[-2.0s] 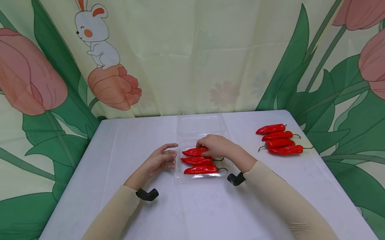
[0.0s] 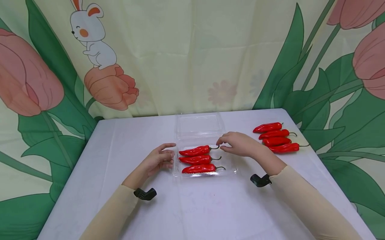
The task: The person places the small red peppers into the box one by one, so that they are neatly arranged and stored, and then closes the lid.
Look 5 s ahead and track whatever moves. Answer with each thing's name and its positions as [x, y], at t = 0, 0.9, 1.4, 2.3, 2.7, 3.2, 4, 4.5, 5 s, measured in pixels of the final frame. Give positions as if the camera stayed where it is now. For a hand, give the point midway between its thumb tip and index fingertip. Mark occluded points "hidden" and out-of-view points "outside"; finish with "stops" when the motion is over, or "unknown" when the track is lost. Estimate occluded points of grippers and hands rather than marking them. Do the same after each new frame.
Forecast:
long red pepper: [285, 148] [285, 149] [285, 150] [288, 151] [289, 151] [284, 149] [273, 146] [268, 146] [263, 147]
right hand: [221, 149] [270, 151] [289, 152] [292, 154] [293, 155] [289, 153] [280, 150] [275, 151] [270, 151]

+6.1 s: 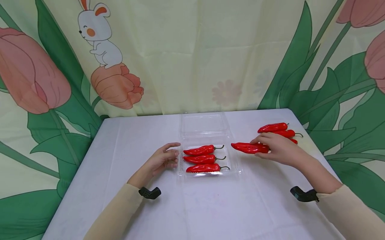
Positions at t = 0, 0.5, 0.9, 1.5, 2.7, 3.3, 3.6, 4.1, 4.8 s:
long red pepper: [251, 148] [241, 149] [233, 150] [221, 154] [203, 162] [200, 164] stops
right hand: [258, 153] [247, 153] [239, 154] [226, 157] [208, 166] [204, 166] [205, 164] [214, 156] [241, 153]

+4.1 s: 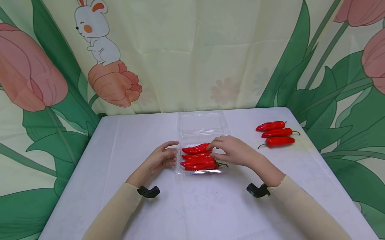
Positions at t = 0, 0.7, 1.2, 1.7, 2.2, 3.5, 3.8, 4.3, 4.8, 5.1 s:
plump red pepper: [280, 141] [280, 141] [280, 141] [280, 141] [281, 142] [276, 142] [275, 136] [268, 136] [264, 133] [261, 134]
right hand: [212, 155] [239, 151] [259, 150] [275, 149] [281, 146] [271, 145] [271, 139] [275, 133] [280, 129] [277, 130]

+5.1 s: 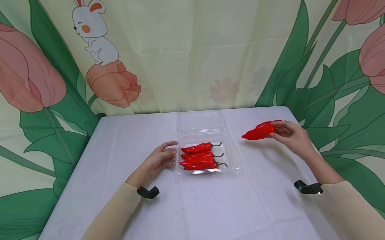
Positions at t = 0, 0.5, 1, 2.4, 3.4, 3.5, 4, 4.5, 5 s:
plump red pepper: [259, 133] [252, 131] [236, 136] [201, 149] [197, 151] stops
right hand: [276, 129] [271, 127] [253, 131] [215, 146] [215, 145] [216, 145] [230, 136] [256, 131] [282, 132]

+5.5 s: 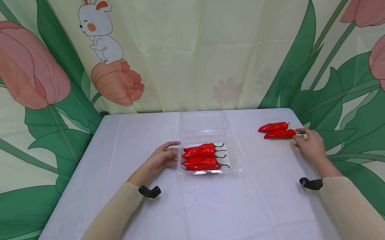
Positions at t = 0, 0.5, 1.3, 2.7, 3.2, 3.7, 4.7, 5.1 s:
tapered red pepper: [281, 134] [279, 134] [274, 134] [260, 127] [252, 125] [241, 127] [224, 135] [216, 139]
right hand: [299, 134] [296, 136] [287, 138] [277, 128] [269, 124] [259, 125] [241, 130] [231, 134]

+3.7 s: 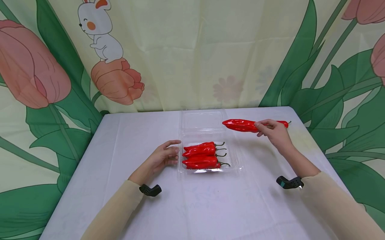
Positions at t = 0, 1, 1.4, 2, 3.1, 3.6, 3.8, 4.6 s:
tapered red pepper: [241, 125] [225, 133] [216, 138] [210, 140] [200, 142] stops
right hand: [259, 123] [242, 129] [231, 133] [223, 135] [215, 135] [219, 134] [224, 132] [264, 124]

